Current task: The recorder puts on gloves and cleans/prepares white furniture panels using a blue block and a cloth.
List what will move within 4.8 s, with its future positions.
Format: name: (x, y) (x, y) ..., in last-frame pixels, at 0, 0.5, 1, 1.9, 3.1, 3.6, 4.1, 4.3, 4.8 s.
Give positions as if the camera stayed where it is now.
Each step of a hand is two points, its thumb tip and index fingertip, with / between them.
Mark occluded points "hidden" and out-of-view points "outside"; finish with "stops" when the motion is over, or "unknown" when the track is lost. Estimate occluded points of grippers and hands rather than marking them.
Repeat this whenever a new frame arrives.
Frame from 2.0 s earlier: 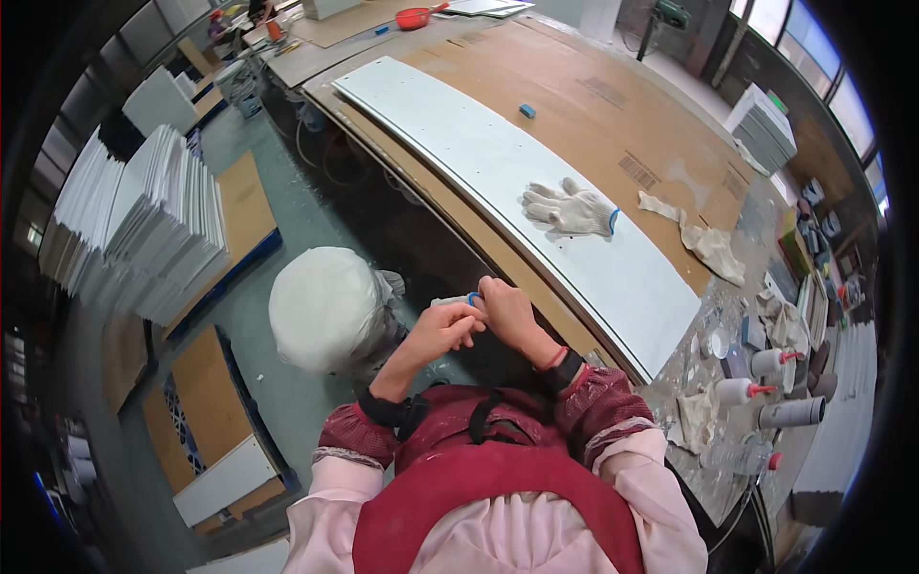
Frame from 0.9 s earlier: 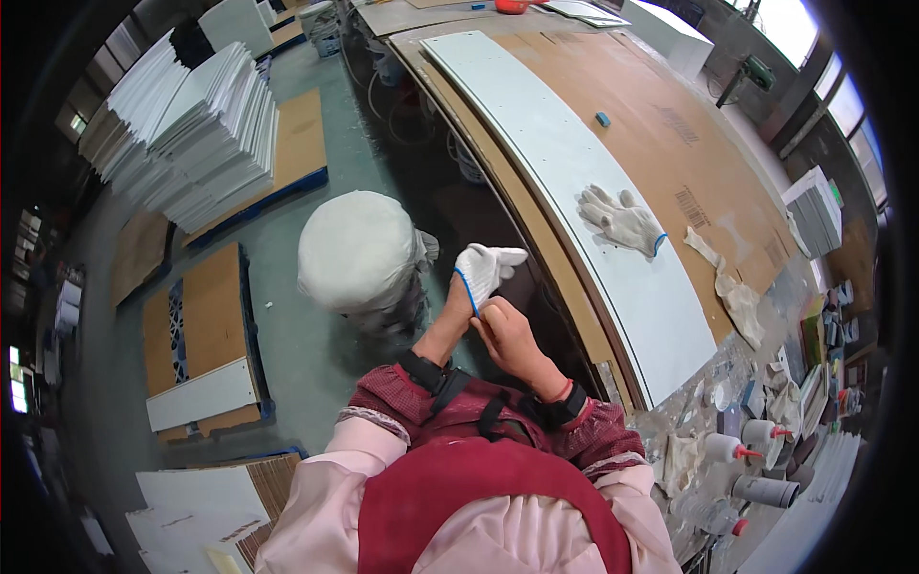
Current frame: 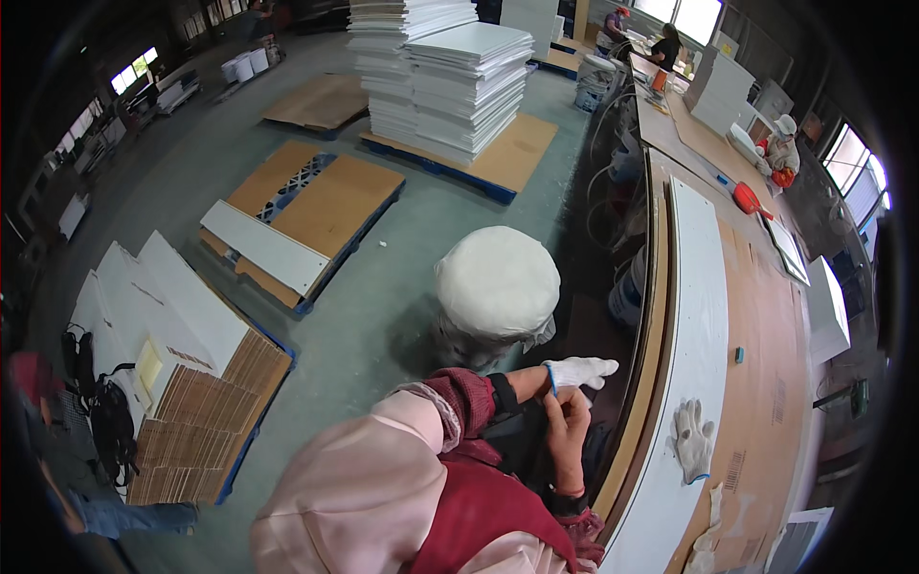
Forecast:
white glove with blue cuff: (579, 373) (560, 352) (584, 413) hidden hidden hidden hidden hidden hidden
stained white glove with blue cuff: (694, 441) (694, 441) (694, 441) (672, 446) (670, 363) (643, 368) (652, 354) (655, 350) (644, 390)
left hand: (616, 371)/(604, 370) (571, 383)/(575, 371) (576, 442)/(589, 443) (659, 411)/(648, 413) (663, 407)/(664, 395) (649, 398)/(662, 377) (635, 421)/(644, 411) (634, 421)/(644, 410) (646, 341)/(650, 310)
right hand: (545, 398)/(553, 407) (553, 371)/(560, 365) (555, 410)/(558, 410) (682, 466)/(677, 480) (682, 346)/(668, 324) (662, 351)/(642, 343) (695, 345)/(661, 316) (697, 340)/(670, 311) (680, 360)/(652, 345)

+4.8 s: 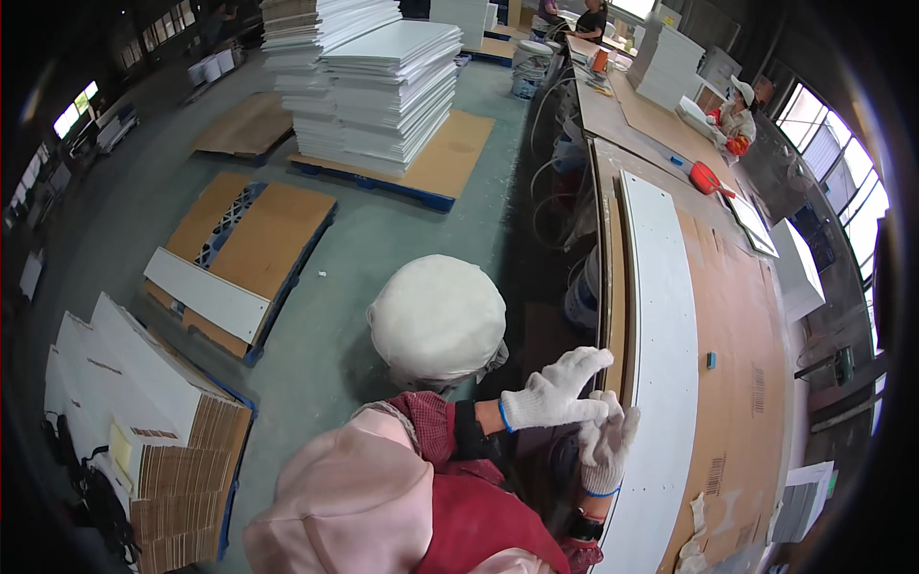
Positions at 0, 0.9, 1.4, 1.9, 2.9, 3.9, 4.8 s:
left hand: (603, 404)/(607, 367) (581, 410)/(592, 398) (585, 401)/(592, 410) (571, 428)/(588, 433) (513, 475)/(532, 456) (525, 436)/(524, 437) (562, 447)/(540, 456)
right hand: (645, 414)/(612, 398) (644, 419)/(611, 389) (681, 429)/(648, 377) (667, 449)/(610, 423) (628, 481)/(581, 440) (565, 479)/(552, 484) (558, 539)/(529, 544)

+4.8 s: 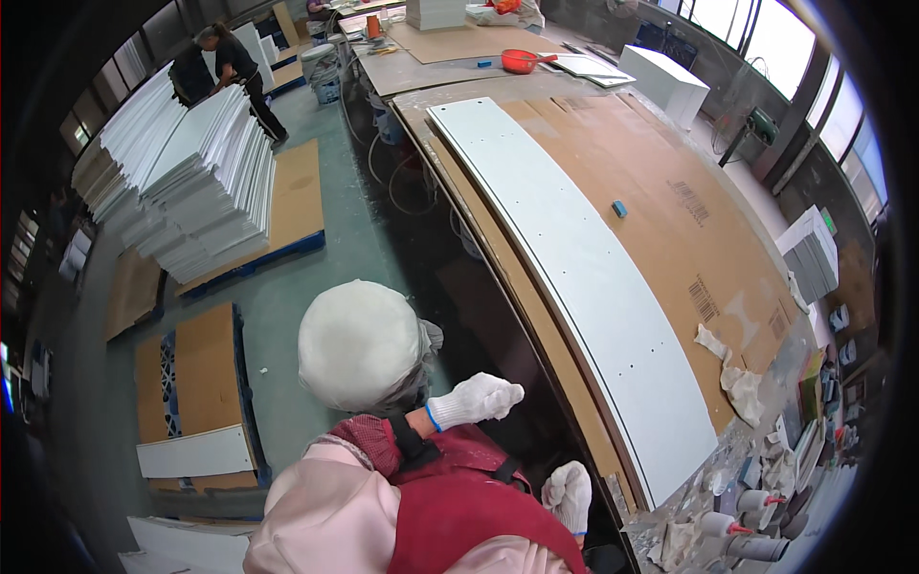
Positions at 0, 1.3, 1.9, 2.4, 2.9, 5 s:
left hand: (515, 390)/(507, 407) (538, 463)/(530, 448) (537, 535)/(541, 525) (469, 563)/(486, 550) outside outside
right hand: (581, 465)/(560, 484) (574, 542)/(553, 544) (396, 539)/(382, 525) (350, 504)/(347, 495) outside/(266, 572) outside

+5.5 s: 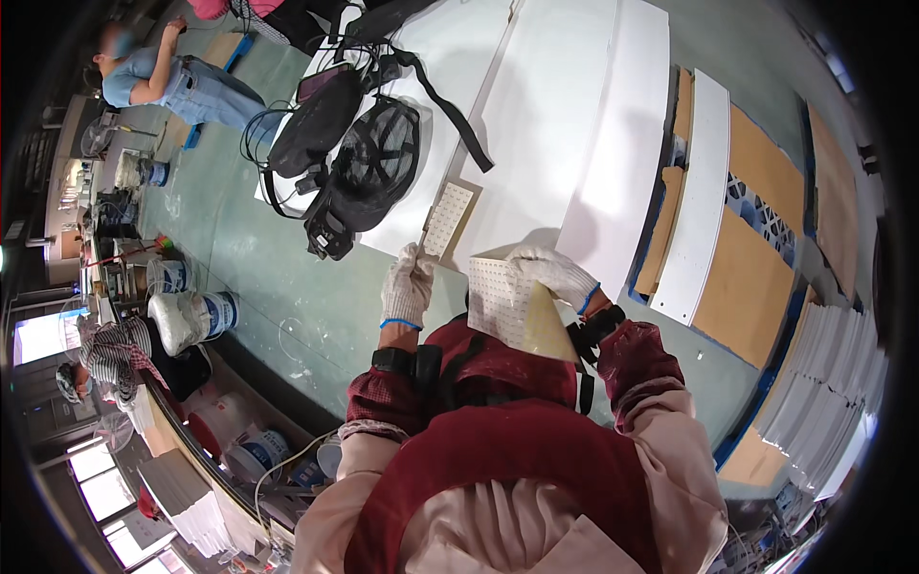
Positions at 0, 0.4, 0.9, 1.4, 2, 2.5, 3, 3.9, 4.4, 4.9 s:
sticker sheet with yellow backing: (517, 307) (503, 293) (477, 256) (473, 246) (475, 248) (469, 240) (463, 244) hidden hidden hidden
left hand: (406, 250)/(413, 246) (403, 249)/(410, 247) (403, 248)/(411, 250) (404, 248)/(412, 249) (407, 249)/(415, 249) (409, 254)/(412, 265) (375, 347)/(384, 353) (482, 542)/(488, 544) outside outside
right hand: (515, 264)/(507, 270) (507, 256)/(493, 253) (497, 220)/(489, 213) (488, 203)/(479, 196) (466, 200)/(460, 190) (474, 191)/(478, 177) (516, 246)/(507, 237) (441, 467)/(423, 461) (416, 547)/(404, 541) outside

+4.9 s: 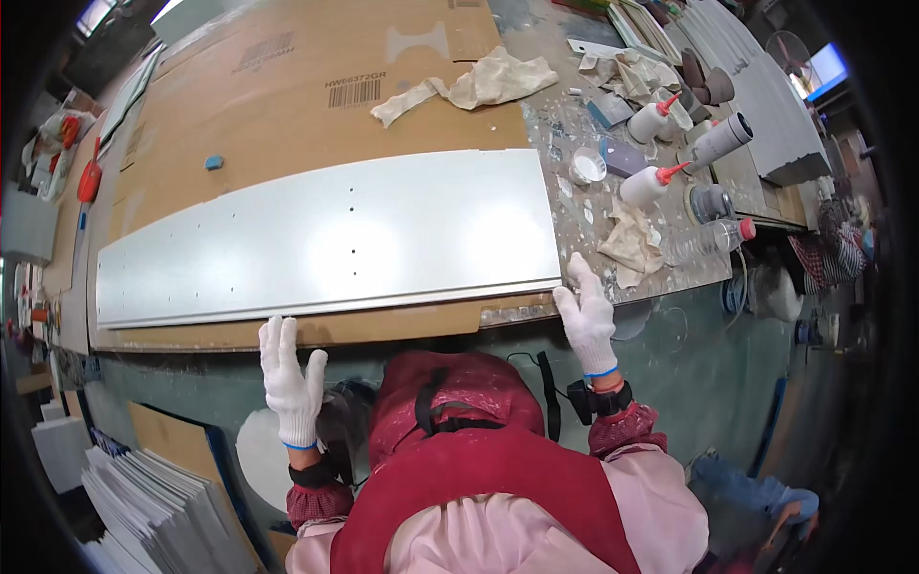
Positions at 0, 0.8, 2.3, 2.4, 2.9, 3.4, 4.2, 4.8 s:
small blue block: (214, 162) (214, 162) (214, 162) (214, 162) (214, 162) (245, 155) (347, 140) (599, 193)
left hand: (314, 355)/(288, 322) (373, 240)/(365, 190) (409, 185)/(390, 158) (407, 184)/(388, 159) (317, 146)/(304, 138) (211, 176)/(215, 162) (340, 143)/(339, 133) (607, 211)/(583, 203)
right hand: (566, 292)/(578, 261) (539, 300)/(566, 265) (633, 280)/(639, 266) (630, 276)/(636, 262) (606, 266)/(603, 246) (600, 294)/(602, 276) (599, 259)/(599, 241) (580, 228)/(600, 175)

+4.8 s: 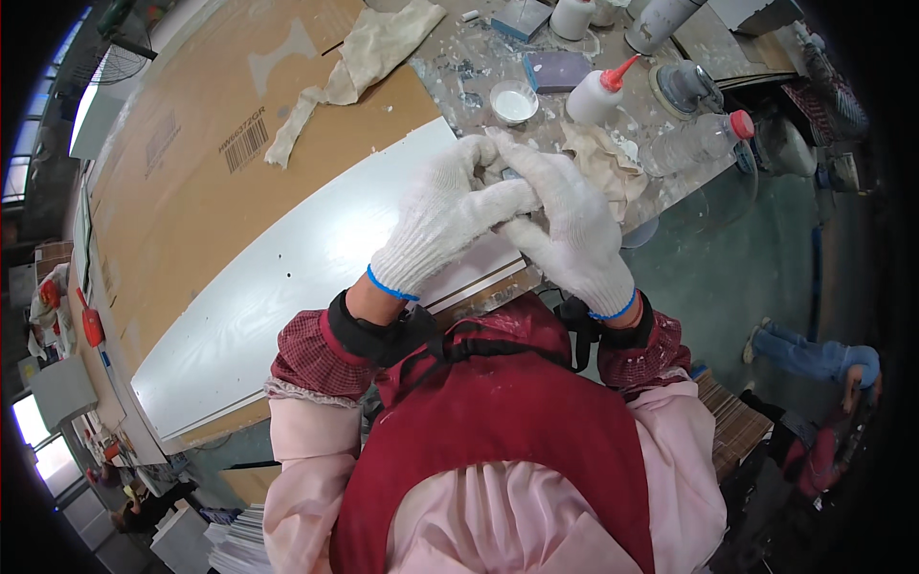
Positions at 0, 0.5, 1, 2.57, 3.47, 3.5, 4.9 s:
small blue block: (511, 175) (580, 243) (576, 245) hidden (452, 308) (459, 310) (526, 102)
left hand: (530, 193)/(506, 181) (359, 222)/(328, 188) (332, 295)/(290, 273) (230, 412)/(214, 389) (246, 409)/(222, 386) (246, 410)/(221, 386) (317, 375)/(263, 343)
right hand: (509, 218)/(507, 145) (585, 243)/(578, 212) (581, 245)/(573, 217) (370, 347)/(361, 327) (463, 318)/(468, 291) (471, 317)/(476, 290) (537, 112)/(526, 85)

